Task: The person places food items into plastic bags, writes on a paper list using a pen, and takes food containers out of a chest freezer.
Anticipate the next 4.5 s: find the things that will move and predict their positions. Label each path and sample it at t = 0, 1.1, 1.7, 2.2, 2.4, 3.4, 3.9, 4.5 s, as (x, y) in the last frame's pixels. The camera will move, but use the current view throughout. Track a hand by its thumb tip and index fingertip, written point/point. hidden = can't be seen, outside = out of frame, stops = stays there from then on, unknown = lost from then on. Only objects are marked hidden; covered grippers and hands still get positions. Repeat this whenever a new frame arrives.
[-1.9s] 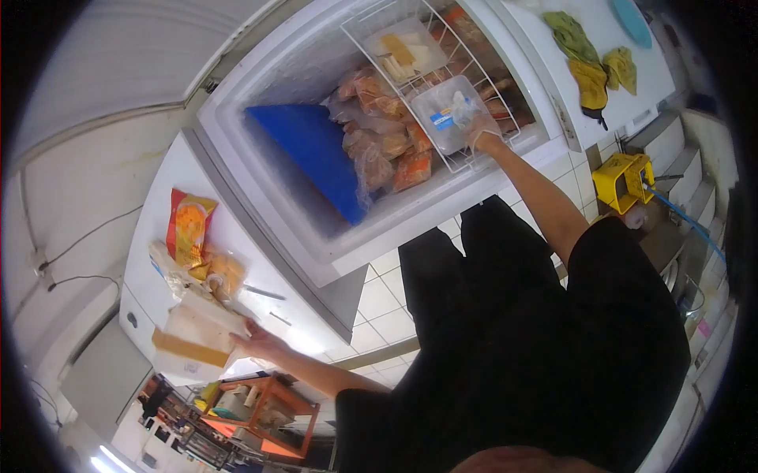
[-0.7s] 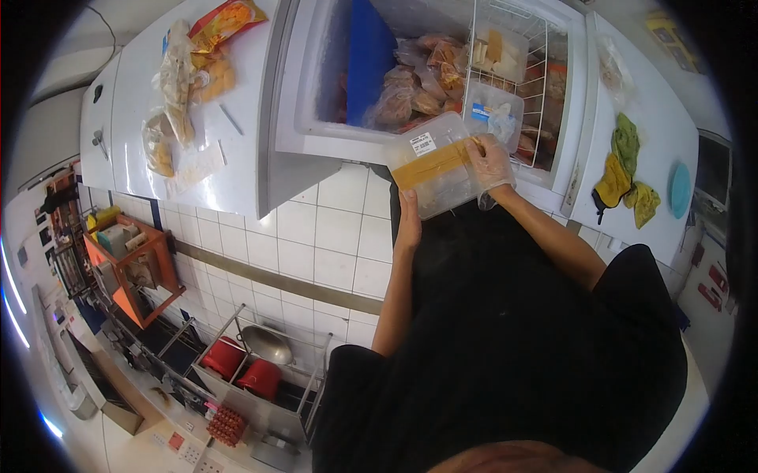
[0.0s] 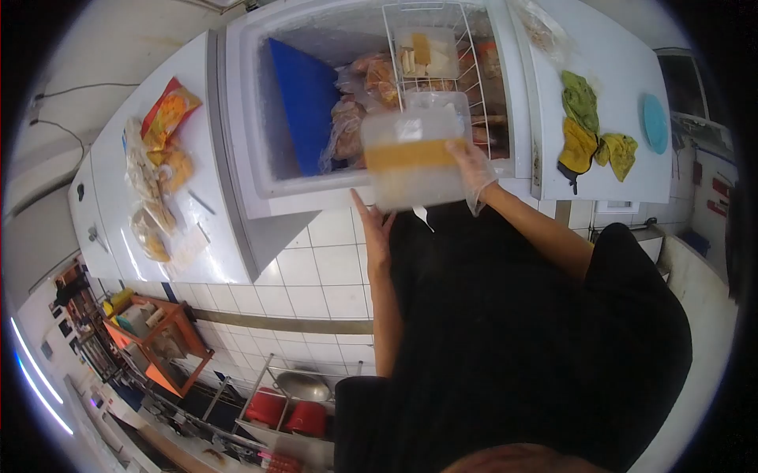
plastic container with yellow tape: (415, 157) (428, 52) stops
clear lid with blue label: (437, 104) (437, 104) (437, 104) (437, 104) (437, 104) (431, 111) (430, 108) (437, 136)
left hand: (365, 205)/(356, 194) (406, 213)/(376, 208) (411, 212)/(381, 203) (414, 212)/(382, 202) (417, 210)/(385, 196) (447, 110)/(434, 121) (443, 107)/(446, 108) (448, 146)/(437, 135)
right hand: (441, 148)/(445, 138) (447, 111)/(449, 93) (445, 109)/(452, 93) (446, 109)/(451, 90) (446, 108)/(450, 88) (448, 120)/(452, 119) (445, 113)/(445, 105) (440, 99)/(444, 90)

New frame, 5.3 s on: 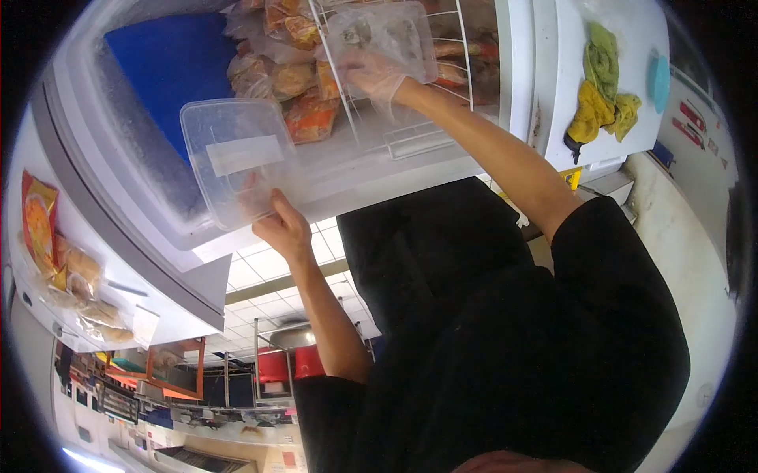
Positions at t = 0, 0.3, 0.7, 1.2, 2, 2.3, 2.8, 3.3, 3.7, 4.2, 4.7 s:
left hand: (273, 194)/(255, 176) (276, 179)/(253, 167) (275, 177)/(254, 167) (277, 177)/(254, 167) (276, 175)/(253, 166) (278, 172)/(253, 165) (279, 169)/(255, 162) stops
right hand: (344, 76)/(335, 67) (368, 78)/(370, 57) (397, 47)/(405, 30) (411, 57)/(412, 37) (412, 79)/(408, 77) (395, 94)/(392, 89) (386, 103)/(380, 94) (406, 102)/(405, 98) (416, 92)/(413, 69) (415, 90)/(405, 67) (413, 92)/(404, 69)

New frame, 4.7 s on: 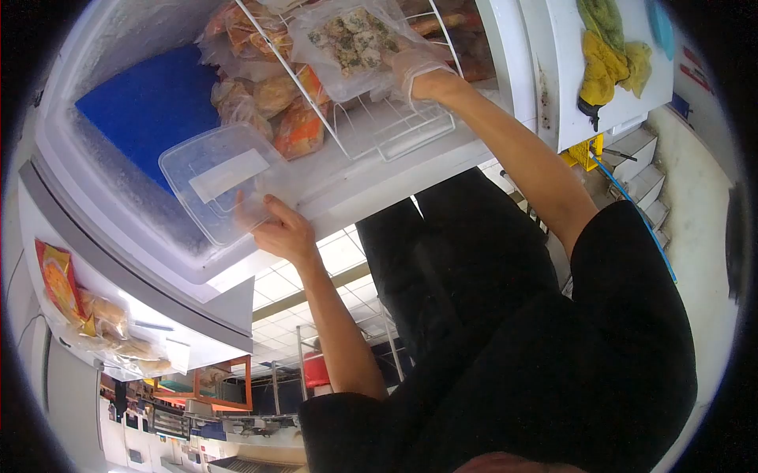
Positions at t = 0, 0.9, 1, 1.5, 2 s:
clear lid with blue label: (227, 180) (227, 180) (226, 180) (214, 186) (396, 39)
left hand: (266, 197)/(240, 191) (265, 196)/(239, 190) (266, 197)/(241, 191) (267, 202)/(237, 193) (401, 103)/(415, 61)
right hand: (399, 80)/(385, 58) (371, 95)/(350, 79) (369, 83)/(345, 64) (356, 40)/(339, 25) (447, 43)/(466, 1)

